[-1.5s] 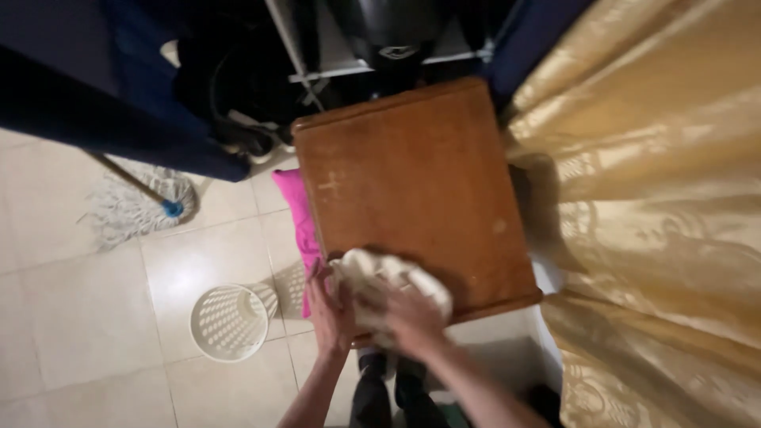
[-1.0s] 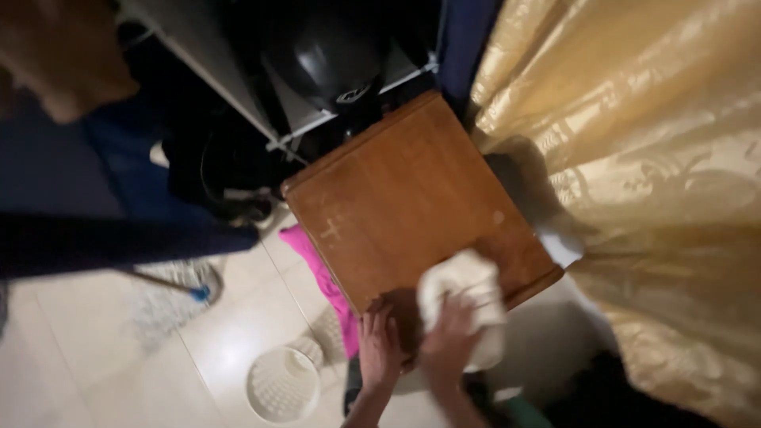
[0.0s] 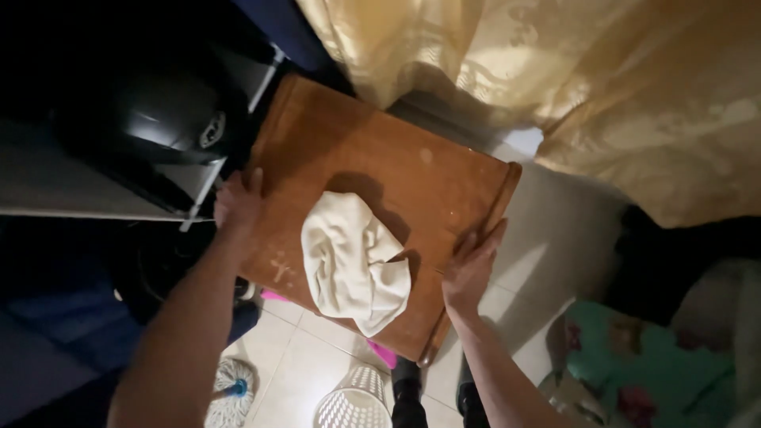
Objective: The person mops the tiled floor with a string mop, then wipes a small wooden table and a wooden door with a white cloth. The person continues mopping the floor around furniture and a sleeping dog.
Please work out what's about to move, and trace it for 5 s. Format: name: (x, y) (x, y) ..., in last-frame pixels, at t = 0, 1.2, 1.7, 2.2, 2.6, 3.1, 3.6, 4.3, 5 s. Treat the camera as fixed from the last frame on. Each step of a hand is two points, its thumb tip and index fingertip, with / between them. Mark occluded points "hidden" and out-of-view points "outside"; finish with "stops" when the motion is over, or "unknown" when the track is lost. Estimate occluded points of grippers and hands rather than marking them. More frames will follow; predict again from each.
white cloth: (353, 262) (353, 262) (617, 278) (500, 253) (605, 327) (443, 306) outside outside outside
small wooden table: (378, 214) (588, 251) (597, 245) (600, 244) (600, 244) (600, 244) hidden hidden hidden
left hand: (256, 189)/(246, 177) (502, 199)/(470, 214) (489, 211)/(468, 201) (470, 213)/(464, 200) (479, 221)/(471, 204) (408, 335)/(413, 315) outside outside outside
right hand: (473, 236)/(501, 223) (749, 269)/(754, 279) (682, 287)/(696, 260) (513, 266)/(528, 230) (586, 310)/(627, 306) (437, 306)/(433, 299) outside outside outside

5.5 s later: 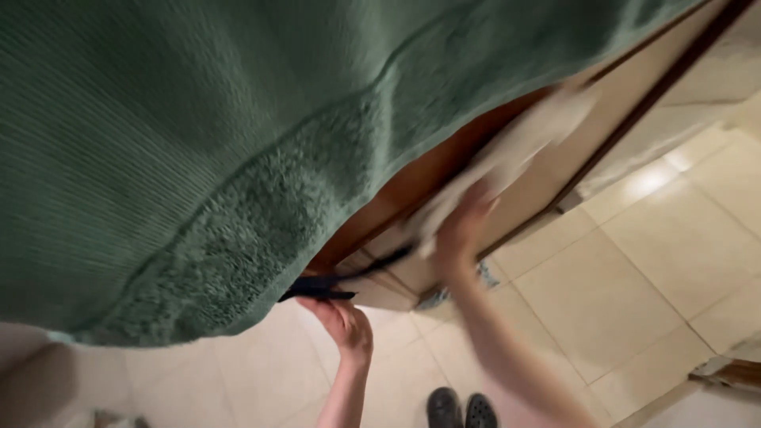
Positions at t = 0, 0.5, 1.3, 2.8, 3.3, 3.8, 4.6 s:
white cloth: (505, 160) (378, 267) (402, 290) (533, 225) (470, 265) (478, 240) (628, 121)
left hand: (328, 290)/(298, 277) (392, 311)/(382, 284) (415, 314)/(413, 302) (546, 245)/(546, 232) (467, 284)/(472, 273) (465, 280)/(468, 261) (639, 163)/(628, 121)
right hand: (483, 191)/(485, 187) (329, 292)/(335, 271) (401, 309)/(407, 294) unknown

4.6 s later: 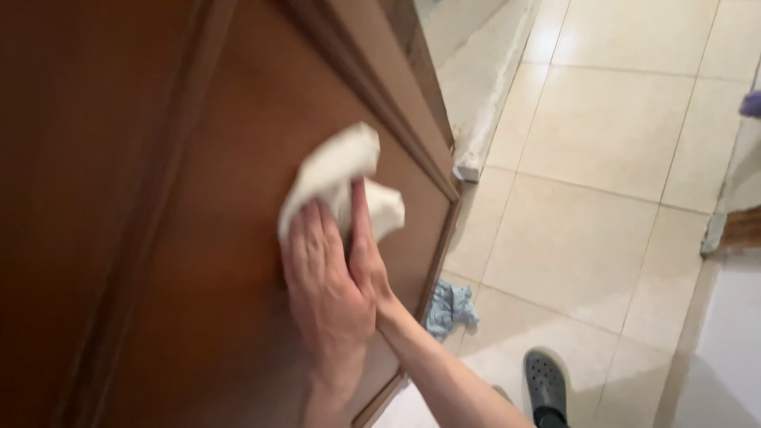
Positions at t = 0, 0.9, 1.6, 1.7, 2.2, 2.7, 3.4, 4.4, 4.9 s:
white cloth: (342, 184) (398, 4) (464, 177) (460, 191) (457, 118) (459, 87) outside hidden hidden
left hand: (359, 243)/(318, 207) (404, 35)/outside (464, 178)/(465, 165) (465, 181)/(464, 174) (466, 133)/(461, 129) (452, 119)/(437, 94) (415, 27)/(392, 3) (238, 31)/(265, 10) outside
right hand: (342, 227)/(356, 188) (407, 57)/(424, 6) (467, 209)/(466, 195) (476, 203)/(474, 192) (457, 141)/(463, 128) (459, 98)/(456, 100) outside unknown

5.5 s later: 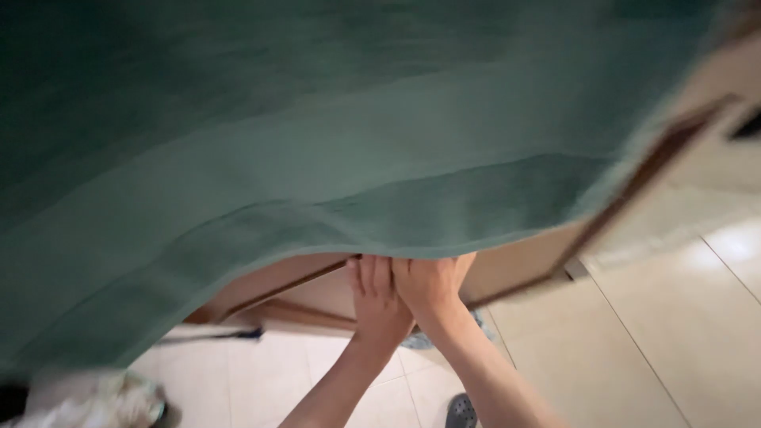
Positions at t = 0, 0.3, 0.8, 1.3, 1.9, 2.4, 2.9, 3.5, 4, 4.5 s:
white cloth: (501, 204) (384, 257) (314, 291) (367, 297) (292, 399) outside outside outside outside outside
left hand: (414, 274)/(410, 250) (350, 279)/(326, 259) (376, 302)/(345, 289) (385, 348)/(368, 328) (288, 411)/(270, 405) outside outside outside outside outside
right hand: (402, 228)/(410, 221) (303, 249)/(338, 240) (279, 310)/(265, 297) (356, 315)/(337, 312) (277, 395)/(276, 384) outside outside outside outside outside

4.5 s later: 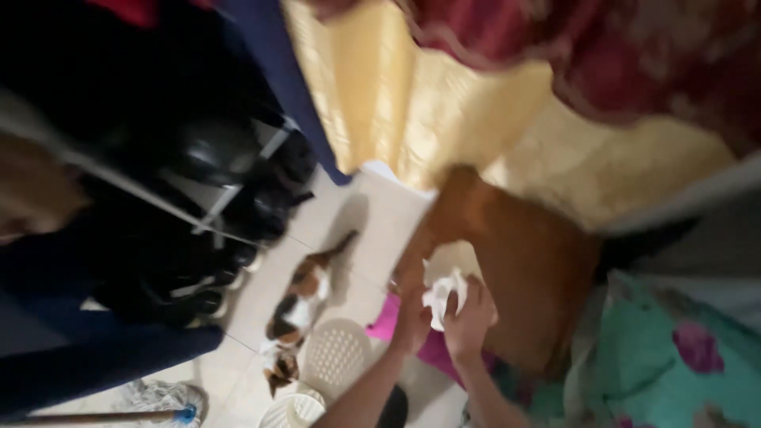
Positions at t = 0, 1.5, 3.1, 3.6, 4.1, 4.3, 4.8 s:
string mop with wooden handle: (149, 414) (121, 315) outside outside outside outside outside
left hand: (421, 302)/(426, 289) outside outside outside outside outside outside
right hand: (454, 293)/(463, 277) (23, 389)/(16, 360) outside outside outside outside unknown

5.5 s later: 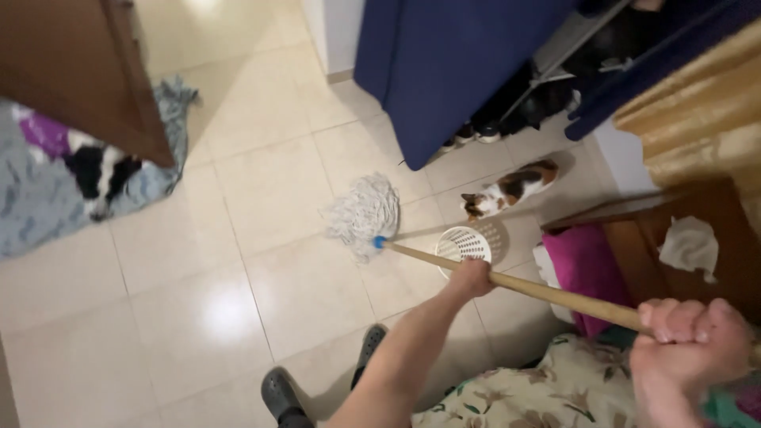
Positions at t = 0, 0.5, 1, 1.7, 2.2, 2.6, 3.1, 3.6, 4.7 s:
string mop with wooden handle: (493, 278) (263, 302) outside outside (32, 377) outside outside outside outside
left hand: (499, 283)/(487, 276) (284, 296)/(286, 287) (82, 396)/(86, 400) (58, 410)/(79, 405) (120, 329)/(127, 322) outside outside outside (103, 247)/(109, 263)
right hand: (704, 314)/(707, 348) (360, 272)/(369, 299) outside outside outside outside outside outside outside

